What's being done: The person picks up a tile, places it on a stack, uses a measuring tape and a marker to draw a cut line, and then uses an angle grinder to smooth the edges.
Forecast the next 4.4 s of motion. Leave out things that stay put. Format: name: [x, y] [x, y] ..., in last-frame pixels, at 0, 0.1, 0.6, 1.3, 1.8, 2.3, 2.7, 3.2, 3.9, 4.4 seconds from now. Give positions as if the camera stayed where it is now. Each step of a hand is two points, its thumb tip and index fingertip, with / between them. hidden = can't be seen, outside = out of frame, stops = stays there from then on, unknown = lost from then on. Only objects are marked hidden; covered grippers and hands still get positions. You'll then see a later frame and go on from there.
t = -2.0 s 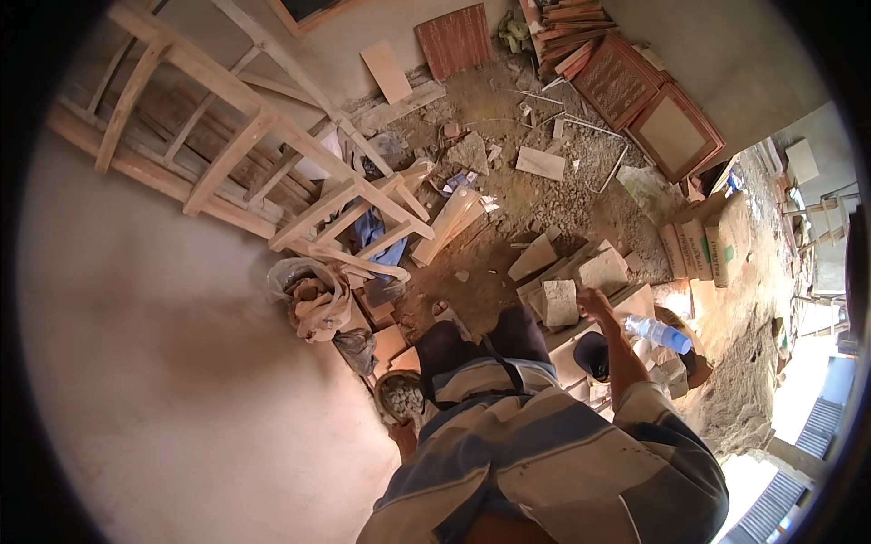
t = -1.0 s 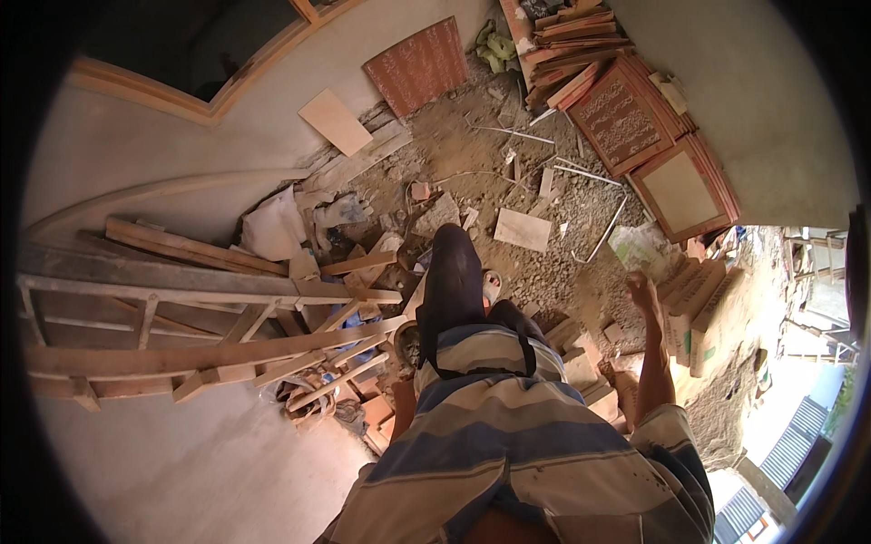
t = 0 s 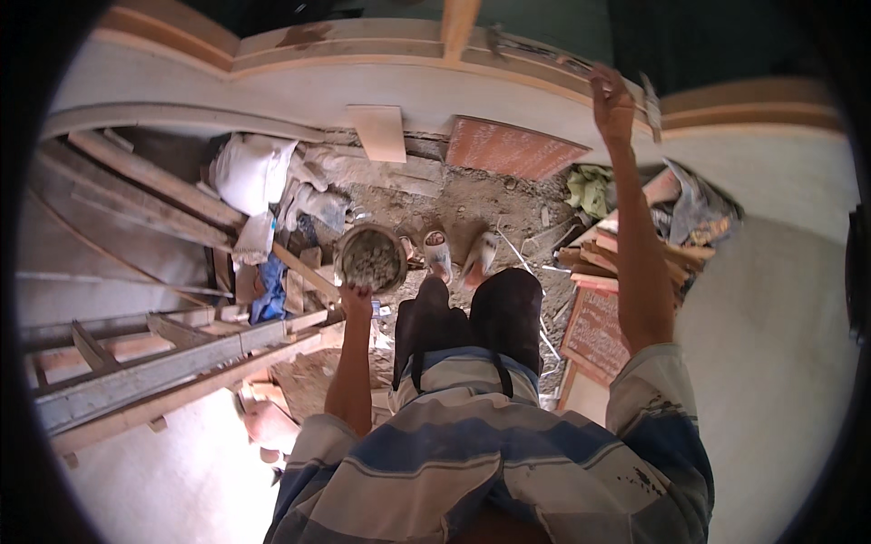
small bucket of mortar: [370, 258] [388, 243] [444, 212] [442, 179] [446, 171] [438, 173] stops
left hand: [341, 279]/[351, 285] [361, 259]/[369, 265] [422, 231]/[433, 231] [438, 205]/[443, 202] [446, 190]/[456, 190] [432, 212]/[430, 213] [398, 223]/[393, 226] [262, 238]/[261, 235] unknown
right hand: [595, 77]/[594, 68] [594, 62]/[595, 53] [603, 58]/[597, 58] [614, 69]/[621, 62] [623, 69]/[631, 65] [609, 60]/[607, 66] [604, 60]/[603, 64] [633, 13]/[635, 6] unknown

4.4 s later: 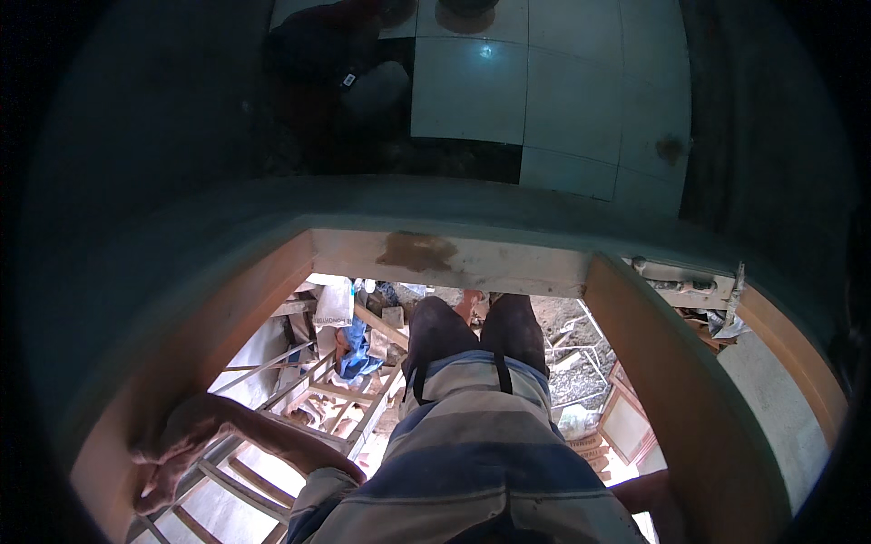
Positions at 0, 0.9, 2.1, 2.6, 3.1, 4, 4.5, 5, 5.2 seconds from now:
left hand: [123, 427]/[116, 443] [125, 443]/[123, 459] [122, 444]/[120, 457] [304, 347]/[270, 313] [354, 192]/[353, 180] [354, 205]/[354, 195] [347, 204]/[349, 193] [355, 201]/[357, 188] [346, 200]/[349, 194]
right hand: [758, 480]/[772, 464] [779, 442]/[788, 433] [774, 486]/[789, 482] [757, 385]/[781, 383] [472, 269]/[471, 252] [481, 268]/[484, 254] [477, 253]/[480, 244] [484, 251]/[488, 244] [477, 248]/[480, 239]

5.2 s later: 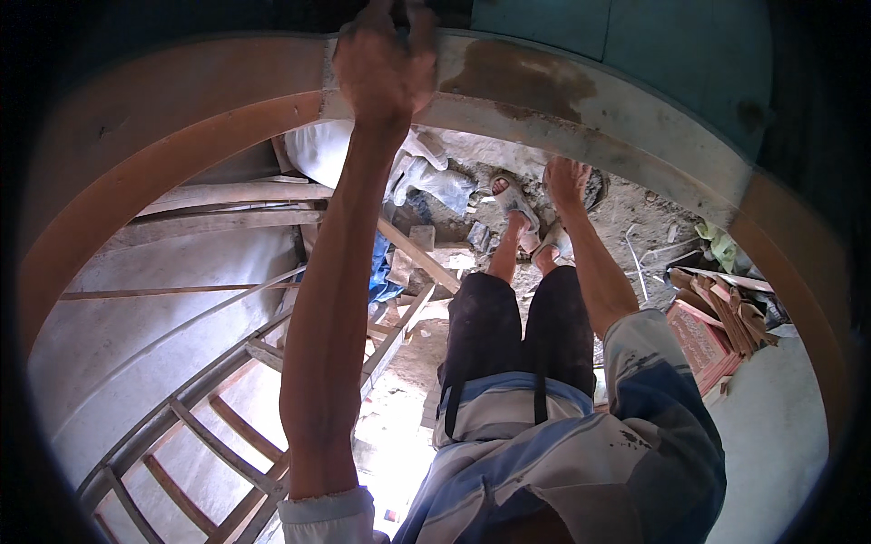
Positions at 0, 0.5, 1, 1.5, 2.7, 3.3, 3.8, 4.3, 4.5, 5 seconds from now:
beige rectangular tile: hidden [527, 163] [612, 538] hidden outside outside stops
left hand: outside outside [397, 28]/[388, 14] [445, 9]/[437, 0] [441, 24]/[439, 11] [437, 20]/[437, 11] [436, 25]/[429, 18] [435, 21]/[436, 14] [432, 24]/[432, 19] [429, 30]/[429, 23]
right hand: [552, 160]/[558, 149] [551, 180]/[548, 173] outside/[750, 540] unknown

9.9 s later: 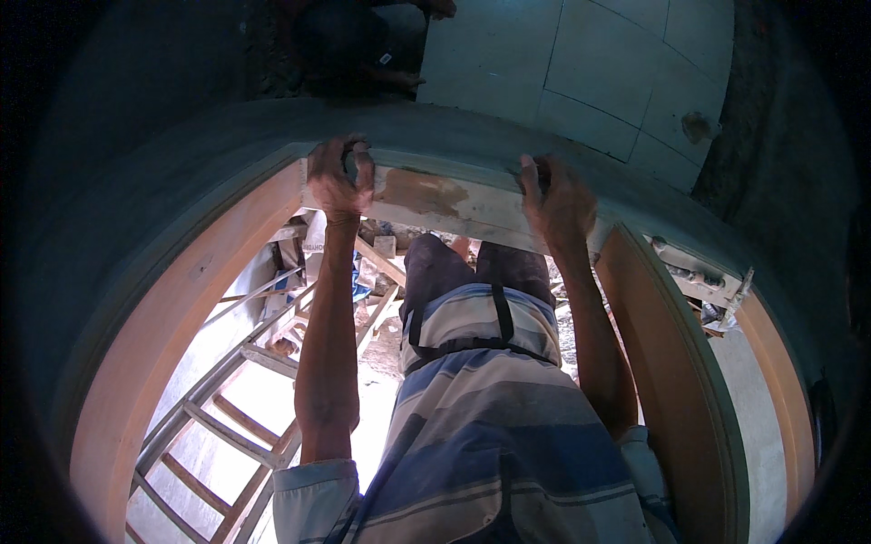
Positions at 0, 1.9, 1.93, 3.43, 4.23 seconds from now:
right hand: [528, 161]/[539, 165] [534, 94]/[537, 94] [536, 97]/[539, 97] [538, 111]/[540, 115] [621, 25]/[616, 43]

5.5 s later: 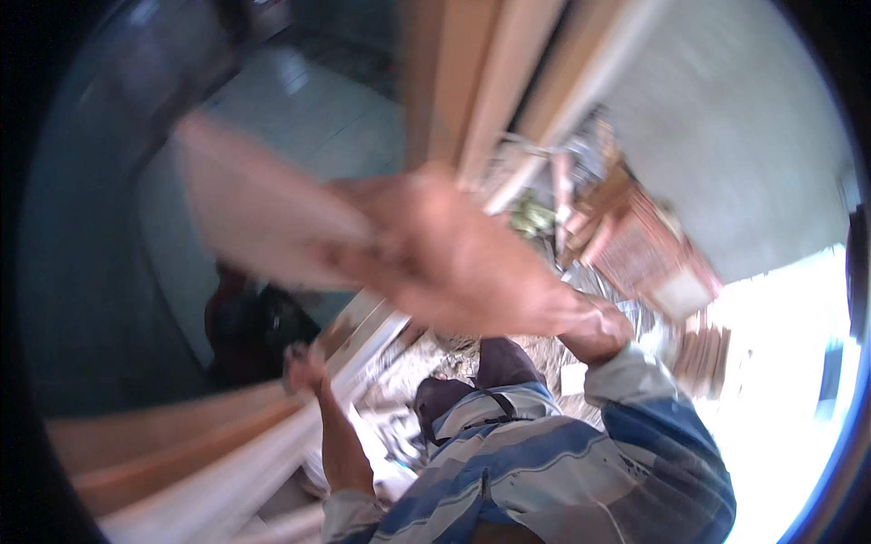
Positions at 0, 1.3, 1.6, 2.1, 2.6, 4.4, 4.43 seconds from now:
beige rectangular tile: [265, 204] [692, 408] [685, 430] [724, 456] [736, 466] [754, 424] [755, 421]
left hand: [298, 345]/[294, 346] [591, 312]/[578, 315] [649, 299]/[641, 299] [751, 348]/[748, 344] [705, 366]/[701, 363] [759, 379]/[752, 379] [757, 378]/[751, 378]
right hand: [331, 253]/[323, 229] [701, 420]/[703, 418] [701, 438]/[699, 441] [744, 458]/[738, 462] [751, 470]/[747, 473] [761, 429]/[761, 428] [762, 426]/[763, 424]

